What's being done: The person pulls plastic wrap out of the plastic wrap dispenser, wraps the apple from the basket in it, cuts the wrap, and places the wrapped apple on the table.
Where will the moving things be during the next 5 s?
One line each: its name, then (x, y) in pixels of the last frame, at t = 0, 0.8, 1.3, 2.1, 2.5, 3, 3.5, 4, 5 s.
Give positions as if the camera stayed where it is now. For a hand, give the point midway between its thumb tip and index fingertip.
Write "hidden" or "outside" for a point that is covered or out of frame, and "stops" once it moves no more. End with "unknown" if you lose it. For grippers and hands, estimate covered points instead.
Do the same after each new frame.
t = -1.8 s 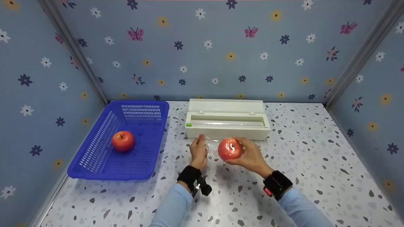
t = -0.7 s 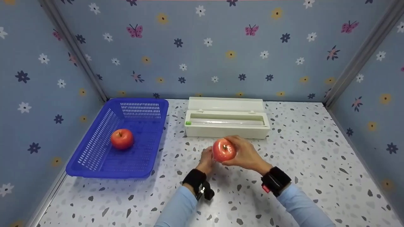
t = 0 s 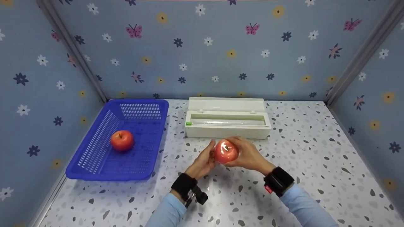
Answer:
red apple in plastic wrap: (227, 151) (223, 151) (219, 152) (215, 152) (214, 149) (212, 148) (215, 151) (215, 153) (212, 151)
left hand: (215, 141) (217, 143) (213, 144) (208, 145) (207, 141) (205, 139) (208, 142) (208, 145) (205, 141)
right hand: (220, 149) (229, 136) (234, 142) (243, 140) (239, 144) (242, 147) (241, 144) (240, 146) (245, 144)

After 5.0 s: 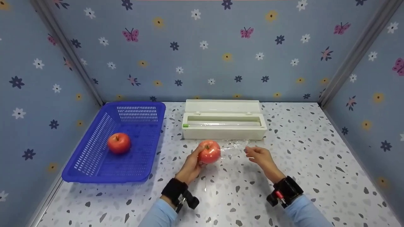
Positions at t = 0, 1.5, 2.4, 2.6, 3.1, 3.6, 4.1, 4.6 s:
red apple in plastic wrap: (209, 152) (213, 156) (213, 155) (216, 155) (215, 156) (219, 156) (224, 156) (218, 152)
left hand: (201, 143) (206, 148) (207, 148) (210, 149) (209, 148) (211, 146) (218, 147) (211, 144)
right hand: (241, 145) (230, 152) (237, 146) (238, 146) (235, 146) (229, 148) (224, 148) (231, 146)

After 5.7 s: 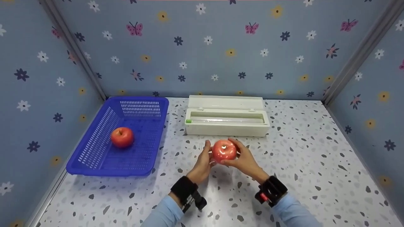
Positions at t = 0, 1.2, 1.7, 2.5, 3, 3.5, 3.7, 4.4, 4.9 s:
red apple in plastic wrap: (224, 151) (223, 152) (223, 150) (229, 151) (268, 137) (306, 137) (308, 137) (304, 139) (304, 139)
left hand: (208, 141) (214, 144) (212, 142) (218, 140) (217, 142) (214, 148) (214, 151) (213, 156) (212, 156)
right hand: (220, 147) (220, 148) (218, 146) (224, 146) (264, 132) (301, 133) (303, 134) (303, 135) (304, 132)

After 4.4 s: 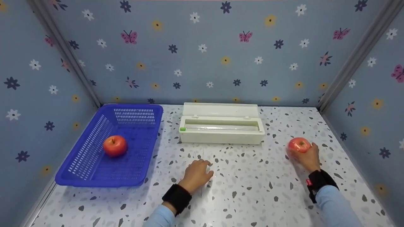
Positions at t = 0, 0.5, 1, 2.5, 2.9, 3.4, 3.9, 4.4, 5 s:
left hand: (207, 165) (206, 165) (201, 155) (189, 126) (189, 126) (189, 123) (187, 119) (189, 114) (187, 109)
right hand: (298, 143) (299, 140) (281, 129) (240, 126) (242, 124) (242, 122) (242, 122) (248, 118) (247, 113)

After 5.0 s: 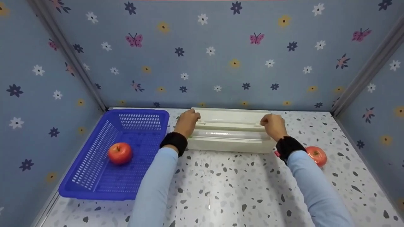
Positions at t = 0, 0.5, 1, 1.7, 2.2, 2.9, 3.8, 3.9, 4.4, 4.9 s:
clear plastic wrap sheet: (230, 128) (229, 125) (231, 122) (231, 117) (232, 116) (232, 115) (233, 110) (234, 109) (233, 105) (234, 101)
left hand: (195, 115) (194, 110) (194, 106) (192, 99) (192, 95) (191, 90) (192, 79) (192, 78) (191, 70) (190, 61)
right hand: (258, 120) (258, 114) (259, 109) (262, 102) (264, 99) (266, 94) (270, 85) (272, 84) (275, 77) (277, 67)

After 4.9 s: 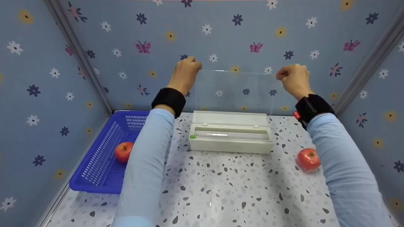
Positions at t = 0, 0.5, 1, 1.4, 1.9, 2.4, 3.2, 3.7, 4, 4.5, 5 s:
clear plastic wrap sheet: (235, 103) (236, 98) (237, 94) (237, 91) (237, 94) (241, 126) (236, 182) (233, 189) stops
left hand: (196, 66) (196, 57) (194, 48) (194, 43) (189, 51) (186, 116) (184, 222) outside outside stops
right hand: (274, 73) (277, 64) (280, 55) (282, 50) (289, 58) (301, 116) (288, 215) outside outside outside outside

